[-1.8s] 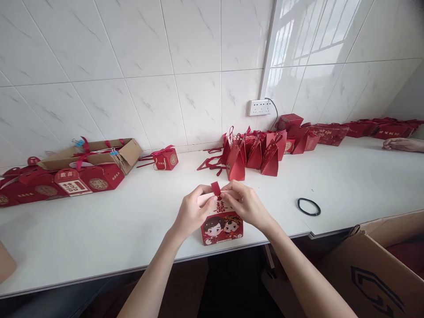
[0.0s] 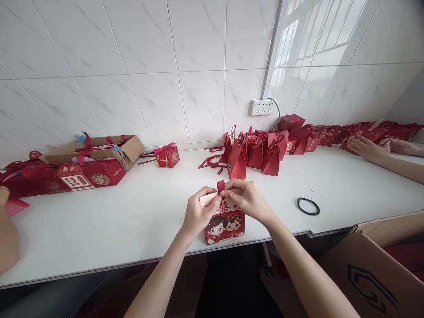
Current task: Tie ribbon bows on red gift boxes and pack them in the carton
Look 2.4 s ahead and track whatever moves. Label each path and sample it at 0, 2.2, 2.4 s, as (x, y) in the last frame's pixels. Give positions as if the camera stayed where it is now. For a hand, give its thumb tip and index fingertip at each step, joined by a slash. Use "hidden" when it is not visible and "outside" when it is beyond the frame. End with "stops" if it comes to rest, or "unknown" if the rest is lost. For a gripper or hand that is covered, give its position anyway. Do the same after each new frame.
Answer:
red gift box with cartoon couple: (224, 222) (268, 237) (272, 254)
left hand: (222, 196)/(219, 197) (243, 259)/(239, 226) (238, 231)/(257, 234)
right hand: (221, 191)/(222, 196) (317, 195)/(307, 216) (324, 200)/(330, 243)

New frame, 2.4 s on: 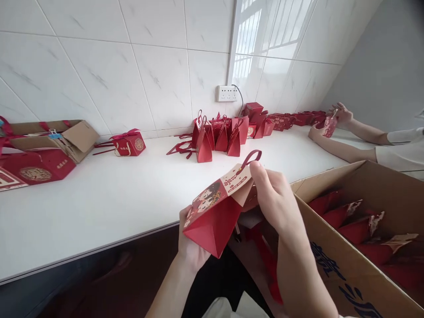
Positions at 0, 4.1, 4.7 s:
small red gift box with ribbon bow: (130, 144) (166, 150) (179, 176)
left hand: (195, 202)/(212, 202) (156, 152)/(153, 141) (160, 155)/(168, 159)
right hand: (249, 160)/(254, 192) (191, 152)/(192, 161) (191, 146)/(193, 157)

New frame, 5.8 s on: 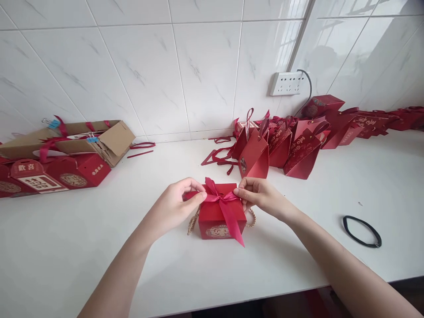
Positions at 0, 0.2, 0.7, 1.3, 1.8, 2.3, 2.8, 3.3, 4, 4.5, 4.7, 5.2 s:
small red gift box with ribbon bow: (221, 214) (223, 213) (219, 217) (218, 217) (219, 218) (217, 213) (217, 215) (222, 220) (213, 208) (215, 212) (220, 214) (218, 218)
left hand: (205, 195)/(203, 199) (212, 213)/(209, 225) (193, 238)/(186, 244) (203, 182)/(204, 180) (202, 197)/(200, 200) (207, 202)/(205, 207) (216, 201)/(201, 202) (217, 201)/(204, 206) (194, 204)/(187, 210) (194, 201)/(190, 208) (205, 200)/(199, 204) (194, 221)/(194, 231)
right hand: (232, 189)/(241, 198) (231, 190)/(242, 202) (230, 193)/(241, 203) (229, 193)/(239, 202) (229, 190)/(238, 200) (208, 225)/(199, 215) (223, 236)/(218, 242) (233, 195)/(248, 215) (233, 196)/(242, 205) (233, 195)/(243, 203) (236, 215)/(229, 184) (237, 237)/(232, 184)

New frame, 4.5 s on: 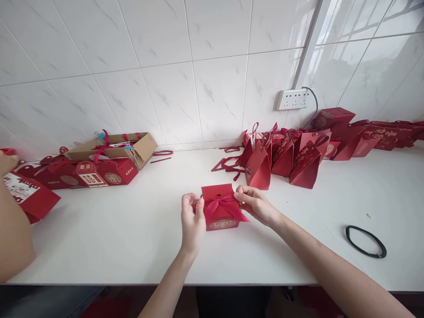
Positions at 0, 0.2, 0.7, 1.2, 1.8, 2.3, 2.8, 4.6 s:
small red gift box with ribbon bow: (220, 208) (224, 210) (222, 213) (245, 267) outside outside hidden hidden
left hand: (203, 197)/(200, 202) (212, 196)/(207, 200) (202, 210)/(202, 220) outside unknown
right hand: (234, 193)/(244, 202) (236, 209)/(233, 186) (237, 229)/(232, 184) (260, 287)/(277, 228) outside unknown

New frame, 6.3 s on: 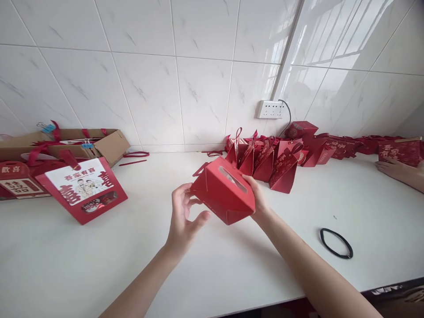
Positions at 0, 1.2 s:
red triangular gift bag with loop handle: (224, 190) (200, 210)
left hand: (209, 211)/(196, 186) (199, 191)/(221, 200)
right hand: (241, 173)/(233, 172) (252, 211)/(231, 196)

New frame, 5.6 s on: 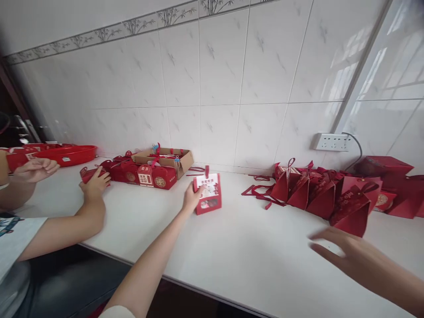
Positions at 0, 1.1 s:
red window gift bag with white illustrated flap: (208, 193) (266, 218)
left hand: (204, 186)/(201, 184) (270, 190)/(263, 200)
right hand: (295, 235)/(294, 231) (276, 201)/(269, 197)

